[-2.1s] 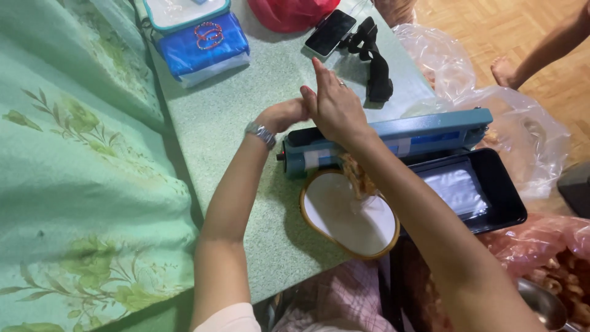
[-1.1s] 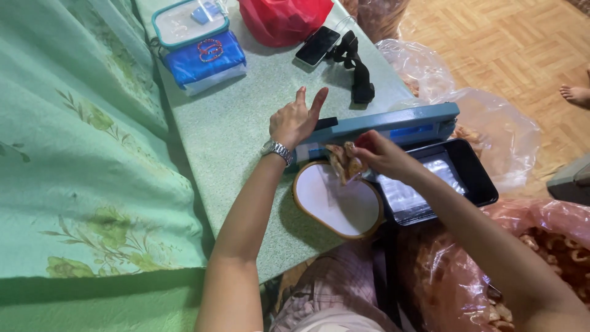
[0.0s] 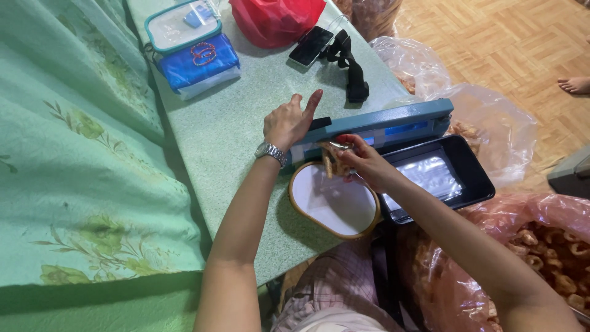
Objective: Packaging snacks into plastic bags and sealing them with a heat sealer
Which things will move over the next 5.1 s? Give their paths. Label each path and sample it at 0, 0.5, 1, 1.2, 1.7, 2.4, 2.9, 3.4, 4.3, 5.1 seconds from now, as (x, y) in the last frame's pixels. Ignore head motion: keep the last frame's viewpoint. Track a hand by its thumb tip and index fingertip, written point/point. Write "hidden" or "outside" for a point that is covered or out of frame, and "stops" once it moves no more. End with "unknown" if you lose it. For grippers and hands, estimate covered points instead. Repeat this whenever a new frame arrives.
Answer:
small clear plastic snack bag: (337, 160) (337, 160) (344, 161) (379, 164) (446, 201) (480, 201) hidden hidden hidden hidden
metal scoop: (527, 279) (527, 279) (527, 279) (527, 279) (527, 279) (527, 279) (527, 279) (513, 277) (530, 280) (540, 298)
left hand: (322, 90)/(301, 102) (325, 92)/(305, 106) (350, 44)/(331, 27) (328, 128)/(296, 83) (444, 220)/(419, 171) (489, 224)/(460, 179) (491, 155)/(491, 128) (383, 194)/(386, 199) (398, 175)/(407, 174) (411, 165)/(412, 164)
right hand: (337, 155)/(337, 139) (334, 157)/(336, 138) (347, 168)/(346, 143) (376, 191)/(385, 153) (450, 231)/(482, 198) (503, 281)/(560, 248) (562, 328)/(580, 299) (563, 318)/outside (565, 319)/(569, 313) (563, 316)/(559, 297)

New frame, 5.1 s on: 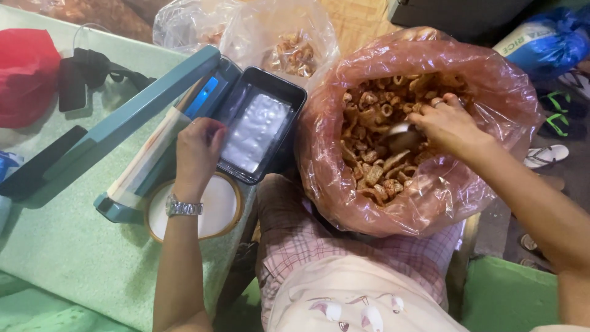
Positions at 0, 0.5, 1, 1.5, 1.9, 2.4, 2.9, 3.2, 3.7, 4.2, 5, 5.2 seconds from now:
small clear plastic snack bag: hidden (227, 114) (259, 126) (268, 138) (257, 132) (253, 138) (365, 141) (380, 153) (380, 145) (367, 132) (373, 107) (384, 102)
metal scoop: (404, 136) (393, 152) (388, 154) (372, 164) (378, 165) (386, 153) (422, 128) (425, 127) (430, 129) (418, 124) (435, 131) (443, 130)
left hand: (223, 130)/(223, 129) (214, 128)/(211, 107) (249, 129)/(247, 132) (261, 136)/(258, 139) (266, 144)/(254, 137) (255, 152)/(258, 146) (366, 148)/(365, 114) (388, 141)/(382, 113) (388, 134)/(395, 106) (376, 125)/(360, 91) (379, 114)/(381, 106) (387, 117)/(396, 106)
right hand: (424, 136)/(413, 126) (422, 148)/(410, 139) (421, 153)/(397, 139) (404, 156)/(392, 152) (407, 157)/(394, 152) (421, 152)/(405, 145) (455, 145)/(446, 137) (456, 152)/(449, 138) (469, 155)/(463, 136) (451, 157)/(449, 139) (469, 161)/(463, 145) (486, 159)/(482, 138)

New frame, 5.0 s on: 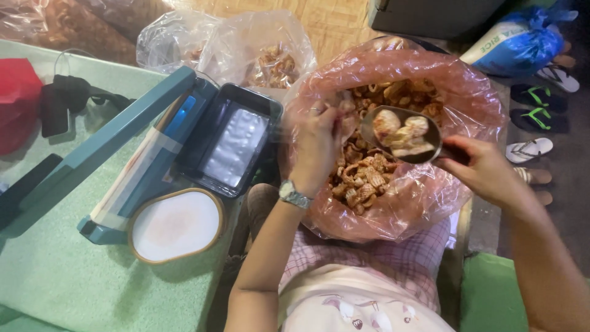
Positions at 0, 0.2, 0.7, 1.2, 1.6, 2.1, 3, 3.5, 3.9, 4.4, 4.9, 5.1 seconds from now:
small clear plastic snack bag: (339, 115) (350, 109) (363, 124) (364, 125) (366, 133) (345, 127) (377, 122) (399, 129) (396, 124) (390, 128) (329, 123) (327, 127)
metal scoop: (404, 135) (410, 134) (406, 131) (410, 126) (408, 133) (380, 146) (373, 162) stops
left hand: (345, 122)/(347, 113) (354, 124)/(361, 113) (358, 124)/(361, 124) (366, 128)/(360, 130) (363, 123)/(360, 122) (340, 110)/(339, 104) (361, 180)/(376, 114) (369, 151)/(368, 105) (346, 136)/(360, 97) (361, 151)/(372, 97) (344, 156)/(346, 113) (337, 160)/(339, 115)
right hand: (437, 162)/(431, 147) (451, 159)/(446, 139) (459, 148)/(451, 143) (450, 127)/(469, 152) (470, 144)/(462, 146) (410, 152)/(402, 145) (409, 131)/(403, 129) (444, 114)/(422, 119) (445, 131)/(435, 135) (383, 138)/(384, 133) (370, 125)/(368, 117) (375, 129)/(376, 124)

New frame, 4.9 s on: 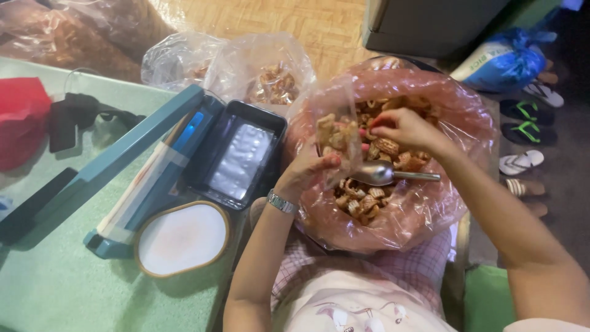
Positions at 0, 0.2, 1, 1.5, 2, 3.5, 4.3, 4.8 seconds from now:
small clear plastic snack bag: (337, 134) (335, 138) (332, 128) (332, 126) (276, 154) (143, 238) (165, 211) (170, 200)
curled fried snack piece: hidden hidden (381, 91) (338, 117) hidden hidden hidden hidden
left hand: (354, 164)/(353, 124) (346, 169)/(345, 127) (337, 157)/(320, 122) (337, 164)/(322, 126) (272, 189)/(257, 144) (120, 238)/(112, 235) (120, 202)/(110, 210) (130, 200)/(129, 195)
right hand: (373, 136)/(370, 129) (375, 140)/(376, 136) (395, 98)/(389, 94) (376, 126)/(376, 82) (281, 201)/(288, 144) (144, 217)/(142, 213) (142, 181)/(147, 179) (152, 165)/(155, 165)

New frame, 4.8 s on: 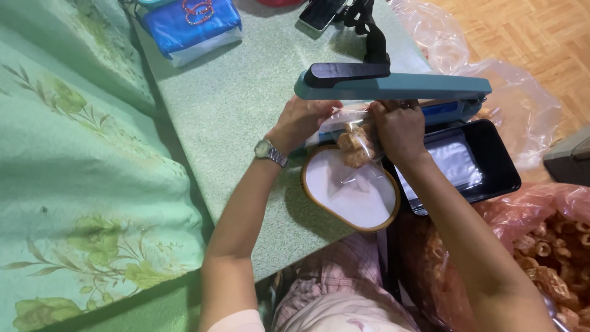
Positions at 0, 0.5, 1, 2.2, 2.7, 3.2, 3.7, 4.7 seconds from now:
small clear plastic snack bag: (356, 145) (353, 146) (353, 146) (352, 144) (350, 142) (391, 168) (471, 218) hidden
metal scoop: (551, 309) (551, 309) (551, 309) (551, 309) (551, 309) (551, 309) (551, 309) (510, 285)
left hand: (332, 116)/(334, 111) (324, 104)/(343, 100) (311, 68)/(325, 77) (340, 60)/(319, 47) (347, 62)/(326, 63) unknown
right hand: (374, 107)/(375, 109) (383, 20)/(388, 35) (318, 62)/(311, 42) (359, 139)/(352, 123) (346, 145)/(347, 121) (383, 189)/(419, 146) (515, 303)/(553, 244) (543, 320)/(544, 316)

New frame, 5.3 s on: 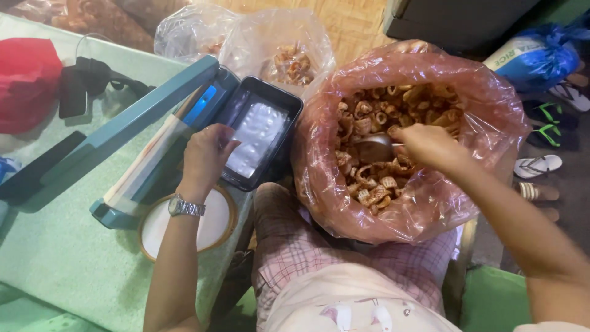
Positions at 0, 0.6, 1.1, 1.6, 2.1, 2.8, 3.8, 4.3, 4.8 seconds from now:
small clear plastic snack bag: hidden hidden (222, 121) (206, 129) (227, 135) (338, 114) (370, 126) (384, 121) (387, 137)
metal scoop: (374, 148) (365, 150) (366, 160) (367, 168) (380, 154) (395, 148) (440, 155) (446, 151) (439, 141)
left hand: (235, 143)/(231, 137) (233, 143)/(233, 134) (219, 136)/(214, 120) (211, 137)/(210, 132) (207, 130)/(211, 125) (347, 142)/(344, 135) (376, 131)/(375, 131) (398, 138)/(400, 138) (395, 140)/(398, 140)
right hand: (400, 155)/(401, 152) (385, 159)/(382, 140) (389, 164)/(386, 154) (391, 165)/(382, 160) (416, 158)/(405, 153) (432, 169)/(418, 156) (484, 176)/(473, 153) (489, 172)/(485, 158) (474, 164)/(475, 143)

